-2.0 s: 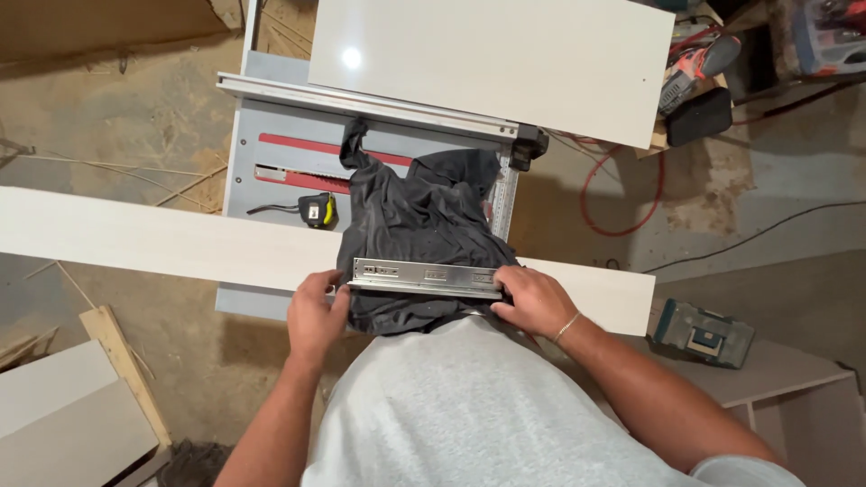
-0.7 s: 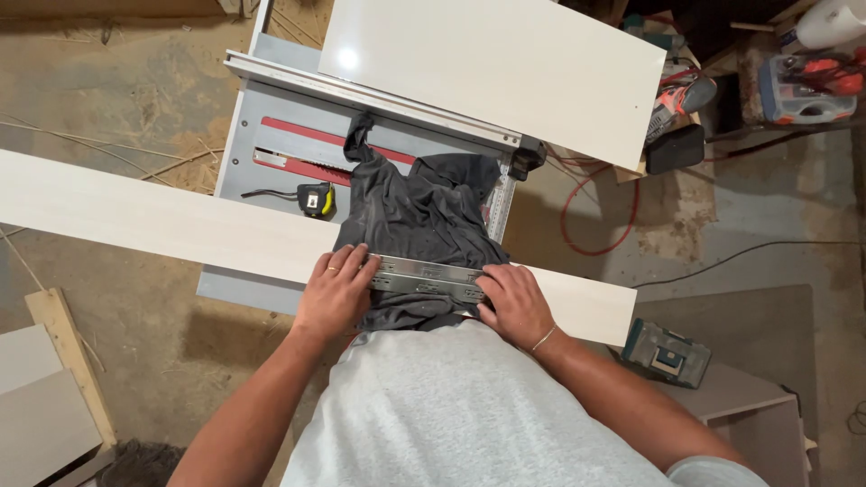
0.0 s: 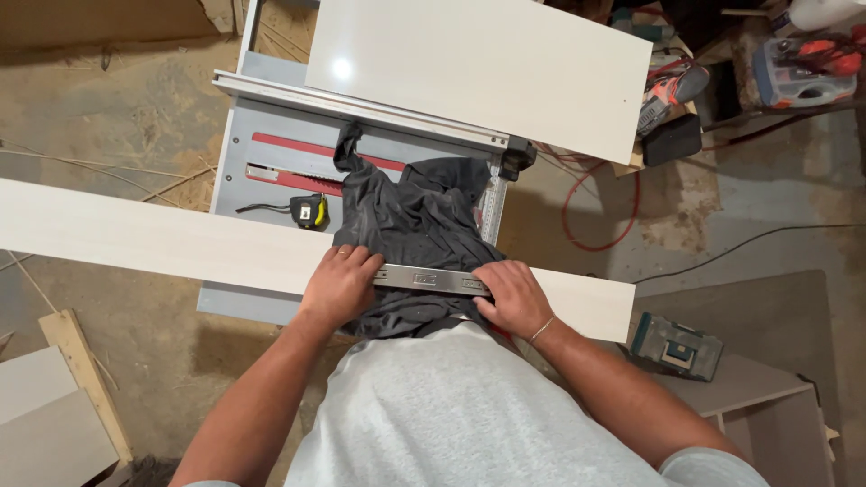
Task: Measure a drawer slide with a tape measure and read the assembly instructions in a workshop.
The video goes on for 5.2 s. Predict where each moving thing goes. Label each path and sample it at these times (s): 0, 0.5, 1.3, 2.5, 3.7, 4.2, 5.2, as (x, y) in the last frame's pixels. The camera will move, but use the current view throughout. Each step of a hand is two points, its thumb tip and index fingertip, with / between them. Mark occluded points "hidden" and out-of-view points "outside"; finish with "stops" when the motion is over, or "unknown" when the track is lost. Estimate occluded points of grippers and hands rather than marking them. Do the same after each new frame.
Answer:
metal drawer slide: (422, 279) (436, 275) (382, 363) stops
dark gray cloth: (417, 230) (414, 227) (412, 262) (398, 250) stops
white instruction sheet: hidden hidden (414, 226) (384, 270) (407, 312) (428, 322) (388, 322)
left hand: (366, 285)/(379, 259) (407, 282)/(401, 251) (375, 269)/(374, 258) (393, 282)/(395, 256) (428, 322)/(411, 296) (448, 337)/(429, 308) (385, 325)/(379, 302)
right hand: (475, 298)/(474, 273) (452, 224)/(460, 210) (461, 218)/(465, 202) (408, 279)/(397, 258) (432, 349)/(430, 315) (455, 361)/(444, 326) (401, 344)/(399, 331)

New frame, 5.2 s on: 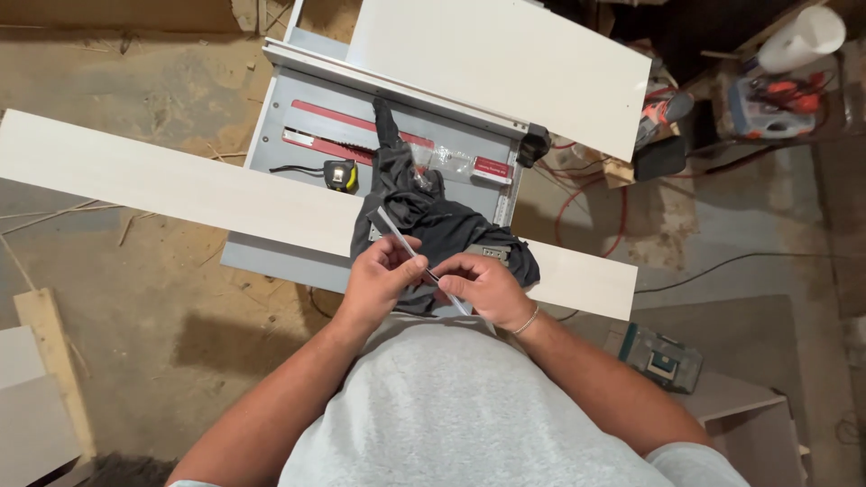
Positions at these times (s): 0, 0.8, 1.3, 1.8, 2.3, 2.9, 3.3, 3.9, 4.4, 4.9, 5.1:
white instruction sheet: (424, 262) (400, 264) (397, 262) (390, 256) (396, 260) (409, 265) (414, 265) (416, 268) stops
left hand: (425, 260)/(417, 244) (391, 244)/(396, 257) (345, 233)/(358, 240) (325, 241)/(337, 254) (333, 249)/(332, 269) (341, 250)/(336, 274) (349, 255)/(345, 278) (354, 257)/(351, 278) (367, 267)/(359, 290) (359, 264)/(360, 279) (353, 259)/(357, 272)
right hand: (437, 280)/(434, 271) (439, 261)/(437, 267) (445, 278)/(449, 276) (451, 249)/(450, 262) (453, 248)/(458, 268) (470, 256)/(478, 267) (468, 258)/(477, 254) stops

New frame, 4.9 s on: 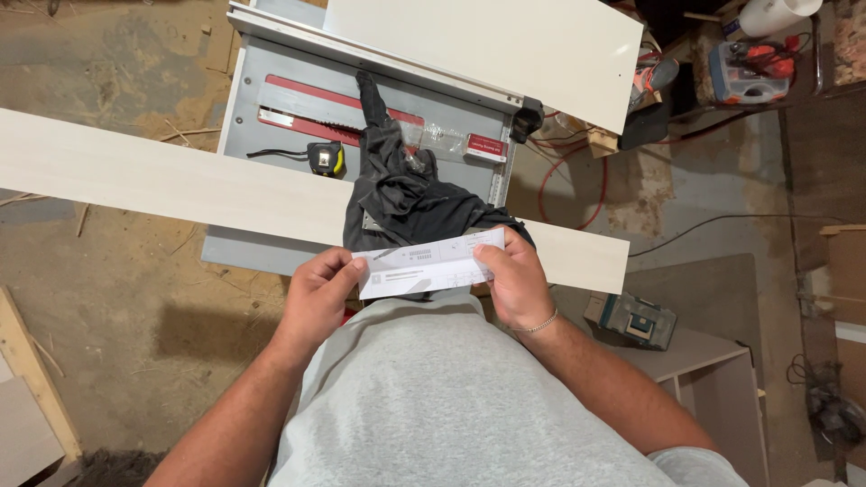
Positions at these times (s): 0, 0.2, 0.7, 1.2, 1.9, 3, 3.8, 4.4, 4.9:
white instruction sheet: (426, 265) (424, 264) (419, 264) (417, 263) (415, 260) (413, 251) (412, 245) (409, 251) (415, 261)
left hand: (362, 263)/(364, 279) (355, 258)/(360, 272) (347, 252)/(352, 262) (344, 255)/(341, 254) (342, 253)/(335, 249) (331, 251)/(334, 234) (329, 247)/(333, 223) (321, 246)/(325, 253) (337, 275)/(333, 274)
right hand: (475, 249)/(481, 245) (474, 251)/(477, 247) (475, 250)/(472, 248) (476, 250)/(469, 247) (476, 246)/(467, 242) (473, 239)/(464, 237) (475, 238)/(466, 235) (473, 244)/(465, 243) (477, 249)/(470, 250)

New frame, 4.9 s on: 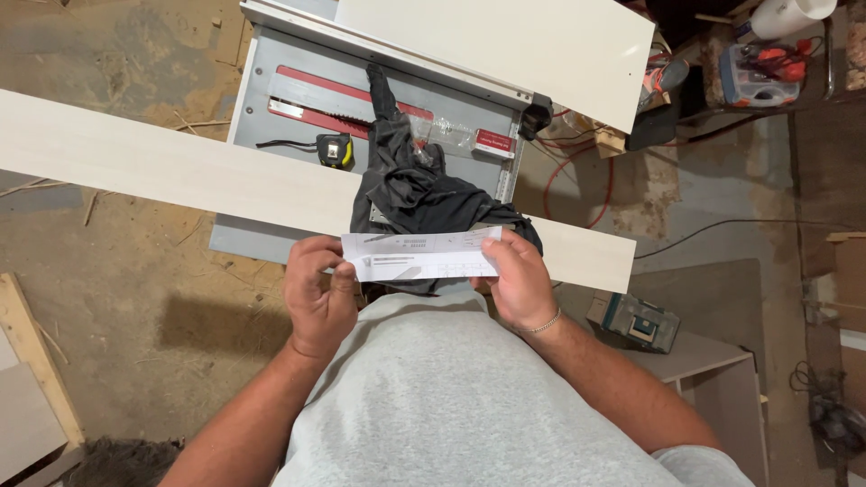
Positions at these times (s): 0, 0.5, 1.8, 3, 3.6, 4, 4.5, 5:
white instruction sheet: (422, 254) (422, 254) (442, 230) (422, 242) (441, 232) (441, 235) (424, 240) (392, 222)
left hand: (346, 266)/(341, 264) (372, 269)/(373, 273) (414, 249)/(400, 260) (381, 219)/(382, 227) (465, 281)/(444, 255) (470, 289)/(453, 258) (372, 201)/(383, 209) (320, 196)/(317, 198)
right hand: (485, 244)/(477, 246) (483, 244)/(475, 249) (463, 243)/(458, 253) (468, 244)/(466, 263) (461, 251)/(456, 254) (459, 259)/(453, 263) (474, 237)/(474, 246) (491, 186)/(489, 187)

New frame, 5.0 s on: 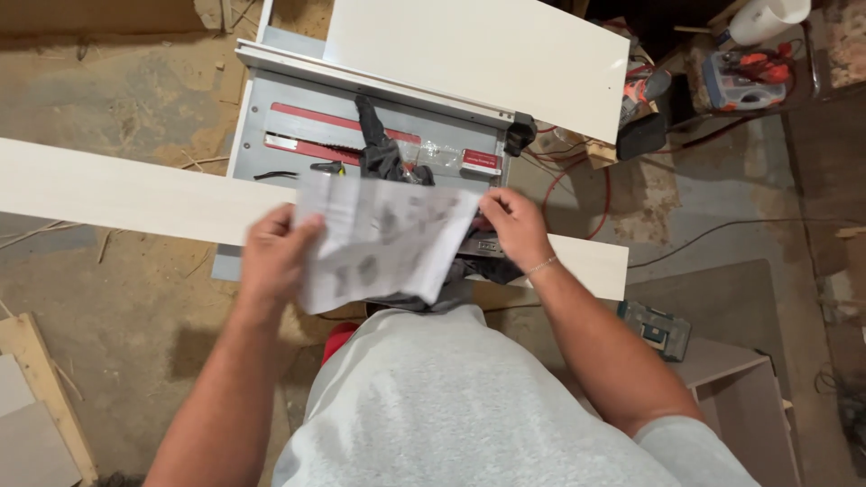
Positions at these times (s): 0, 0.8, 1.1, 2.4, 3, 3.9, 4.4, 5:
metal drawer slide: (476, 245) (476, 245) (492, 214) (387, 223) (377, 232) (363, 249) (354, 260) (338, 299)
dark gray cloth: (399, 173) (434, 218) (454, 191) stops
white instruction sheet: (386, 241) (298, 226) (391, 190) (439, 235) (445, 245) (467, 247) (454, 255) (449, 263)
left hand: (316, 219)/(313, 222) (319, 240)/(310, 257) (441, 243)/(432, 247) (457, 255)/(469, 225) (436, 254)/(440, 226) (451, 249)/(435, 232) (438, 277)/(426, 249) (413, 299)/(402, 275)
right hand: (480, 201)/(479, 202) (495, 151)/(493, 151) (474, 232)/(474, 208) (472, 230)/(468, 217) (497, 253)/(509, 246) (533, 220)/(536, 212) (460, 261)/(462, 233) (494, 269)/(464, 225)

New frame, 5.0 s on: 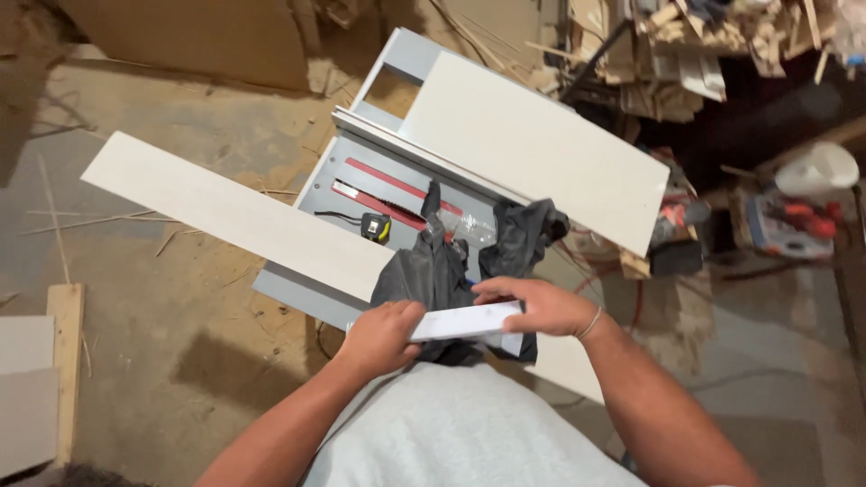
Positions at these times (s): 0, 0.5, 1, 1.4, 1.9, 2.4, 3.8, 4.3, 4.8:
metal drawer slide: (352, 327) (309, 397) (267, 465) outside outside outside hidden hidden hidden
dark gray cloth: (453, 277) (482, 296) (422, 331) stops
white instruction sheet: (457, 322) (432, 297) (422, 394) (302, 438) outside outside hidden outside hidden
left hand: (418, 349)/(413, 324) (412, 358)/(403, 343) (423, 440)/(404, 412) (282, 463)/(278, 463) outside outside unknown
right hand: (496, 333)/(478, 290) (513, 270)/(516, 257) (446, 366)/(430, 363) (347, 395)/(329, 389) (192, 473)/(174, 451) outside outside outside outside

